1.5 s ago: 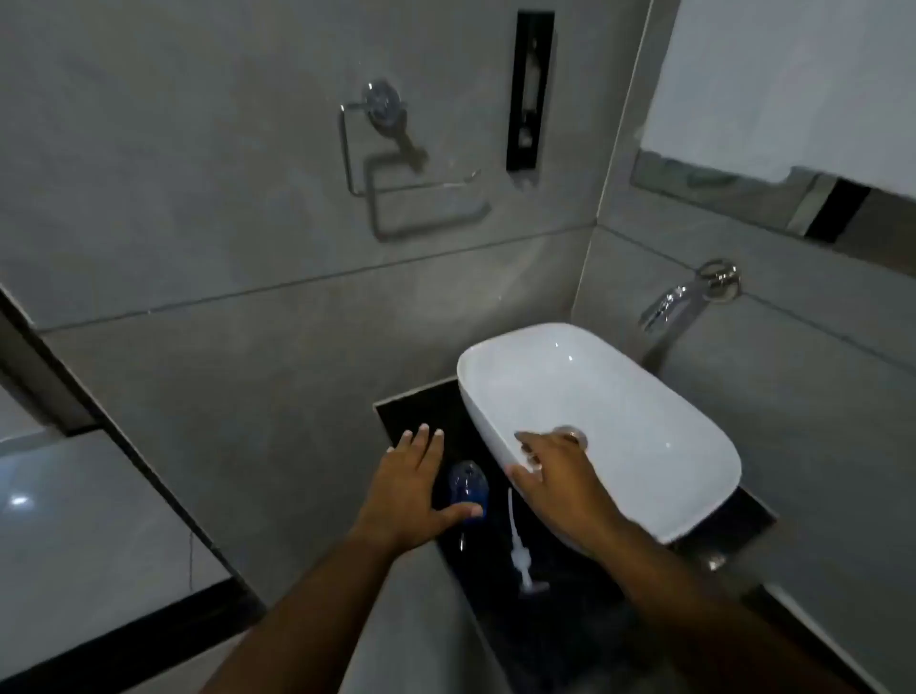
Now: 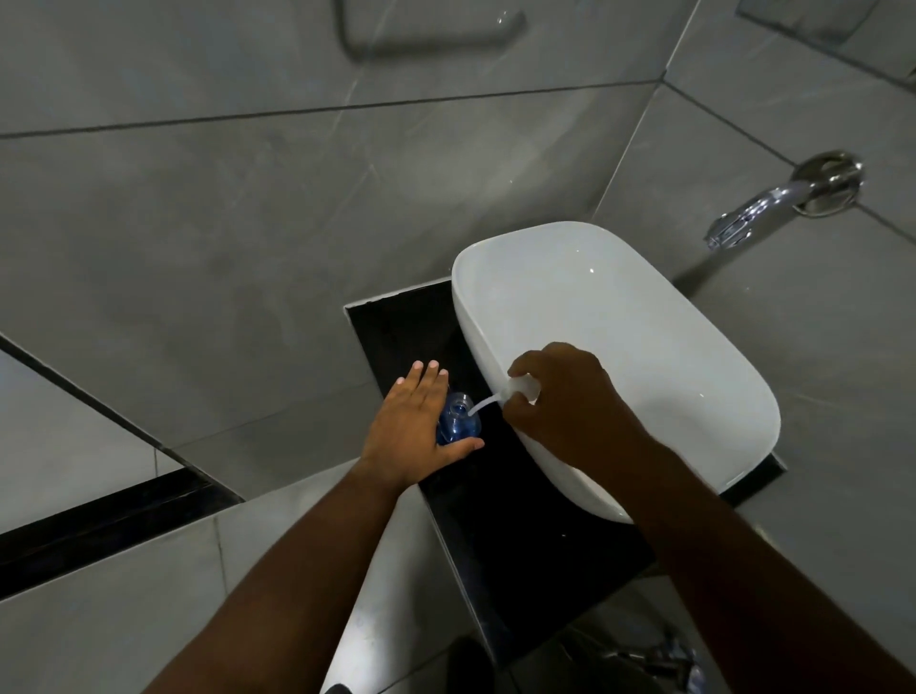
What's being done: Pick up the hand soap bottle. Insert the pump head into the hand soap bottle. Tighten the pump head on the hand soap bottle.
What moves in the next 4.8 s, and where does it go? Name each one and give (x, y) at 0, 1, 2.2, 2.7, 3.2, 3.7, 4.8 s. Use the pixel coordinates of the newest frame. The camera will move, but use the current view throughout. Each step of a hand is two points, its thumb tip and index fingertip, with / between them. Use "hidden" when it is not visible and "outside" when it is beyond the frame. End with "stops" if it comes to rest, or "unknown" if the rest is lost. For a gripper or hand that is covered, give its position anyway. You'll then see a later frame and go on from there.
blue hand soap bottle: (457, 421) (453, 422) (450, 426) (447, 427) (439, 426) stops
white pump head with tube: (517, 391) (460, 405) (458, 398) (456, 401) (451, 400) stops
right hand: (509, 392)/(515, 372) (449, 426)/(455, 378) (457, 408)/(453, 392) (450, 420)/(456, 397) (439, 412)/(445, 396) (442, 414)/(452, 396) (442, 416)/(446, 403)

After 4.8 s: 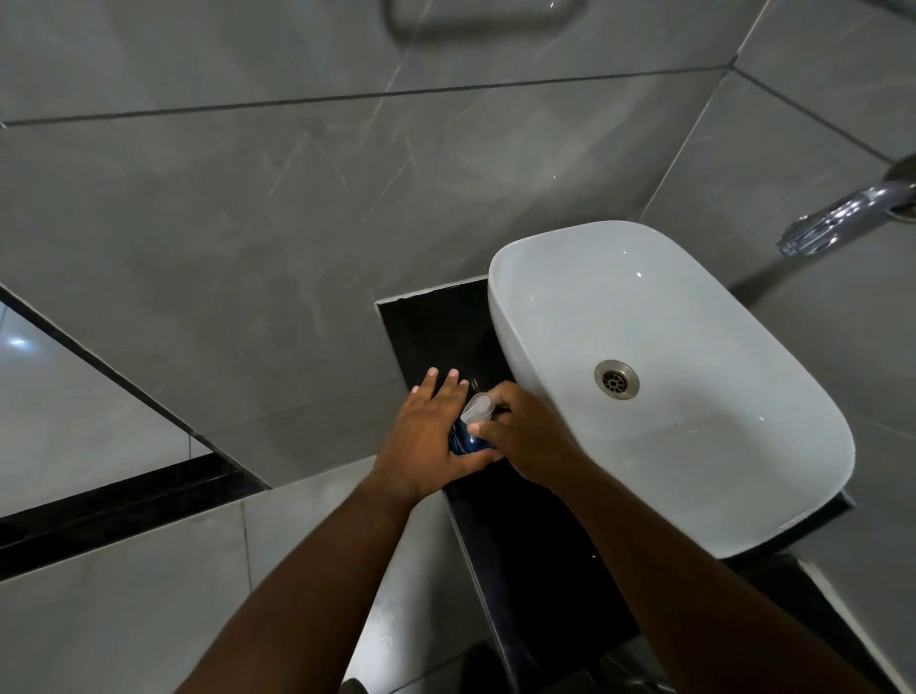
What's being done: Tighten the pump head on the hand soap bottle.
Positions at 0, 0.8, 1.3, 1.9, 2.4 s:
right hand: (473, 424)/(478, 410) (477, 423)/(475, 382) (473, 411)/(475, 383) (471, 422)/(482, 410) (478, 413)/(464, 387)

